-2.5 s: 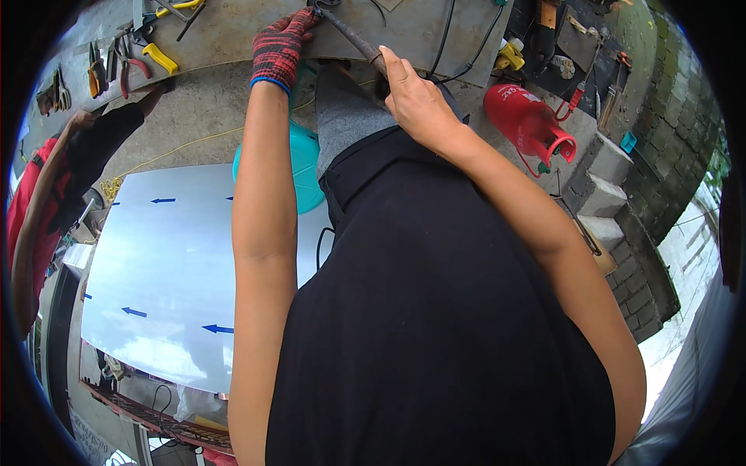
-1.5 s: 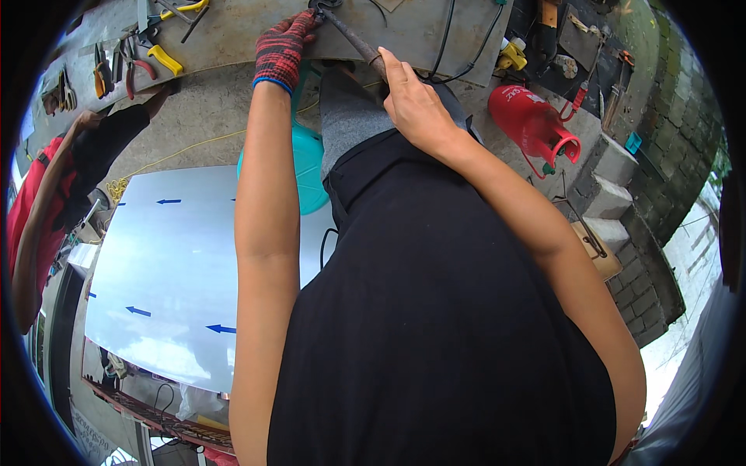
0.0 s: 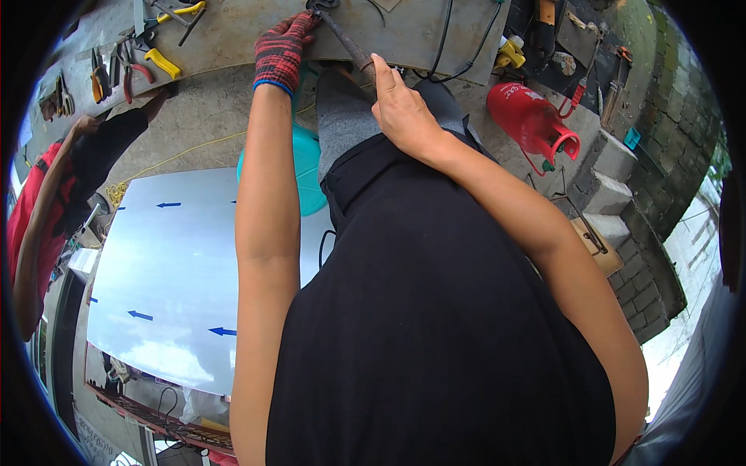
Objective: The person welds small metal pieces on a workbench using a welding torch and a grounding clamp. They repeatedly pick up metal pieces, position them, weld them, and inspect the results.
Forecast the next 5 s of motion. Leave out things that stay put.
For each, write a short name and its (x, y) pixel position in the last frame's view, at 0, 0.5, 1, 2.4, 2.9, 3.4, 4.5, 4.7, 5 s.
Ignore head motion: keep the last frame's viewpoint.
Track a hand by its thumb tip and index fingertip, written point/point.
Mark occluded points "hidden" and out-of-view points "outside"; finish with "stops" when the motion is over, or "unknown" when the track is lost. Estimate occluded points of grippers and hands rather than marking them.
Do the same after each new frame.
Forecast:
wooden-handled soldering iron: (357, 54) (357, 52) (358, 51) (378, 49) (422, 41) (433, 29) (438, 14) (443, 17) (475, 14)
left hand: (309, 13)/(311, 16) (309, 12)/(313, 16) (308, 13)/(311, 15) (307, 14)/(308, 17) (305, 18)/(307, 20) (303, 20)/(305, 23) (316, 23)/(307, 17) (315, 23)/(307, 17) (296, 33)/(280, 25)
right hand: (376, 102)/(380, 56) (380, 101)/(382, 54) (382, 99)/(382, 53) (398, 104)/(404, 53) (429, 101)/(439, 54) (437, 95)/(446, 46) (446, 86)/(454, 36) (447, 88)/(457, 37) (470, 82)/(483, 46)

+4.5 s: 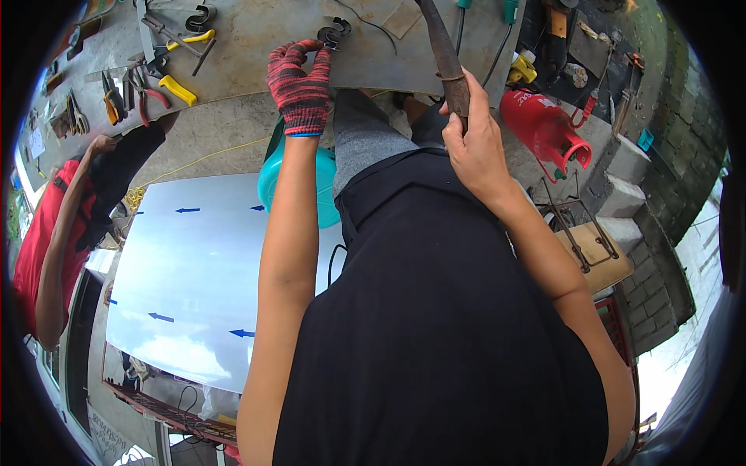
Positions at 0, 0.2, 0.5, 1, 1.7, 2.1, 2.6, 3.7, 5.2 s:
wooden-handled soldering iron: (445, 56) (449, 60) (472, 54) (634, 72) (611, 51) (609, 50) (611, 69) stops
S-shaped sheet metal letter: (333, 33) (333, 33) (333, 33) (333, 33) (333, 33) (333, 33) (333, 33) (322, 39) (325, 51)
left hand: (327, 50)/(318, 44) (326, 50)/(318, 44) (307, 59)/(291, 51) (282, 123)/(271, 119) (291, 151)/(281, 145) (297, 157)/(288, 150) (327, 132)/(299, 119) (332, 53)/(317, 27) (269, 29)/(260, 24)
right hand: (454, 119)/(463, 69) (455, 121)/(465, 70) (478, 116)/(491, 79) (614, 81)/(623, 83) (596, 60)/(605, 61) (593, 60)/(604, 62) (609, 68)/(622, 77) (494, 82)/(494, 60) (377, 0)/outside

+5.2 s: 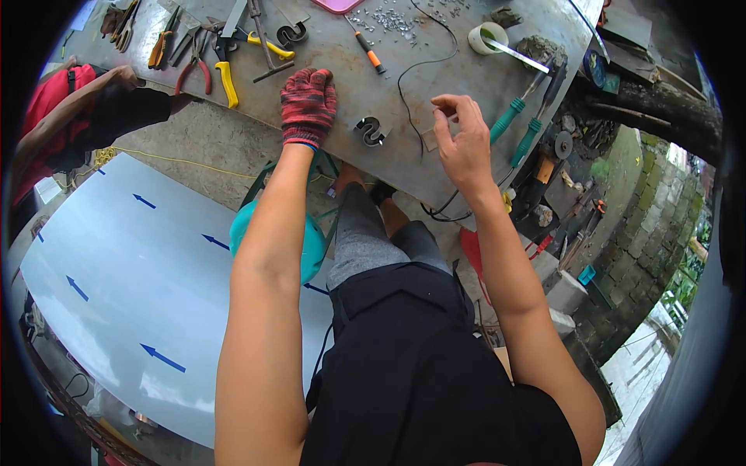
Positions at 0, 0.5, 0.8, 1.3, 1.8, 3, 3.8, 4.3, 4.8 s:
small solder piece: hidden hidden hidden hidden hidden hidden (403, 21) (422, 68) (433, 120)
left hand: (331, 84)/(327, 74) (334, 88)/(329, 78) (335, 91)/(330, 79) (334, 90)/(329, 79) (333, 90)/(329, 80) (334, 92)/(330, 80) (334, 91)/(330, 79) (333, 87)/(328, 76) (369, 143)/(339, 108)
right hand: (440, 116)/(439, 103) (411, 35)/(409, 29) (420, 27)/(419, 23) (417, 19)/(415, 16) (401, 18)/(399, 14) (386, 12)/(385, 8) (407, 24)/(402, 17) (428, 77)/(421, 64) (435, 122)/(436, 119)

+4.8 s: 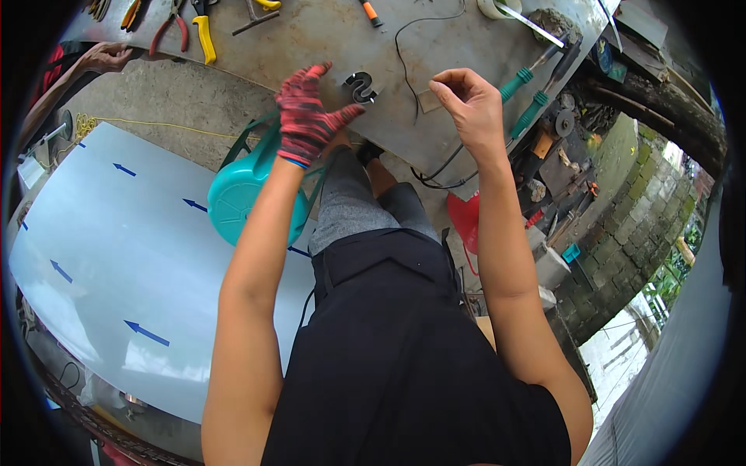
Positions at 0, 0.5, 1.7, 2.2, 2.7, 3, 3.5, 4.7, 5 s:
small solder piece: (431, 80) (385, 77) (373, 69) (377, 62) (377, 77) (377, 76) hidden hidden hidden
left hand: (358, 102)/(326, 63) (373, 103)/(344, 69) (384, 112)/(363, 73) (382, 114)/(362, 76) (385, 111)/(363, 74) (386, 111)/(364, 75) (385, 111)/(364, 75) (380, 108)/(355, 74) (380, 108)/(354, 74)
right hand: (434, 83)/(434, 80) (392, 79)/(391, 70) (384, 78)/(380, 69) (385, 63)/(386, 54) (384, 82)/(387, 74) (385, 76)/(390, 69) (448, 60)/(450, 54) (533, 13)/(533, 15) (553, 27)/(553, 26)

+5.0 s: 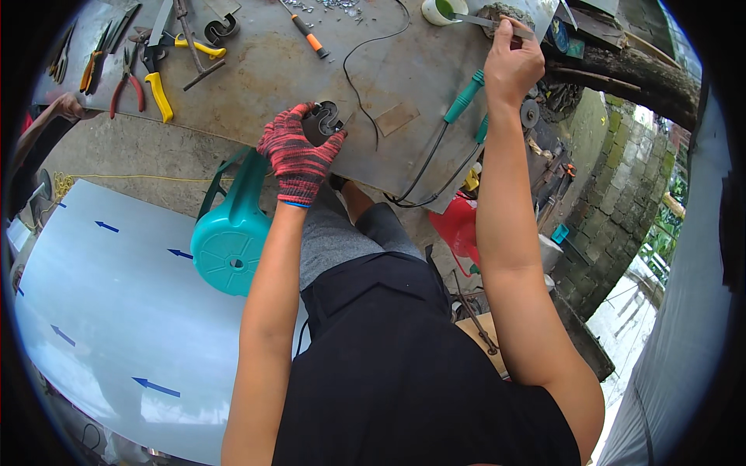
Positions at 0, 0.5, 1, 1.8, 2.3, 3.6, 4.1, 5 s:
wooden-handled soldering iron: hidden hidden hidden hidden hidden (553, 174) (553, 174) (575, 175)
S-shaped sheet metal letter: (324, 121) (324, 121) (330, 119) (332, 123) (333, 123) (307, 125) (276, 126) (291, 128)
thin metal flux applicator strip: (487, 23) (492, 29) (372, 103) (341, 107) (342, 108) (473, 24) (465, 18) (465, 18)
left hand: (342, 137)/(311, 107) (342, 136)/(312, 107) (344, 136)/(314, 106) (345, 139)/(319, 107) (346, 140)/(320, 107) (320, 137)/(296, 108) (289, 139)/(265, 109) (305, 141)/(277, 111)
right hand: (504, 23)/(504, 22) (517, 30)/(514, 29) (397, 103)/(394, 92) (352, 110)/(349, 102) (353, 111)/(350, 102) (483, 30)/(502, 29) (543, 181)/(551, 184) (556, 183)/(562, 188)

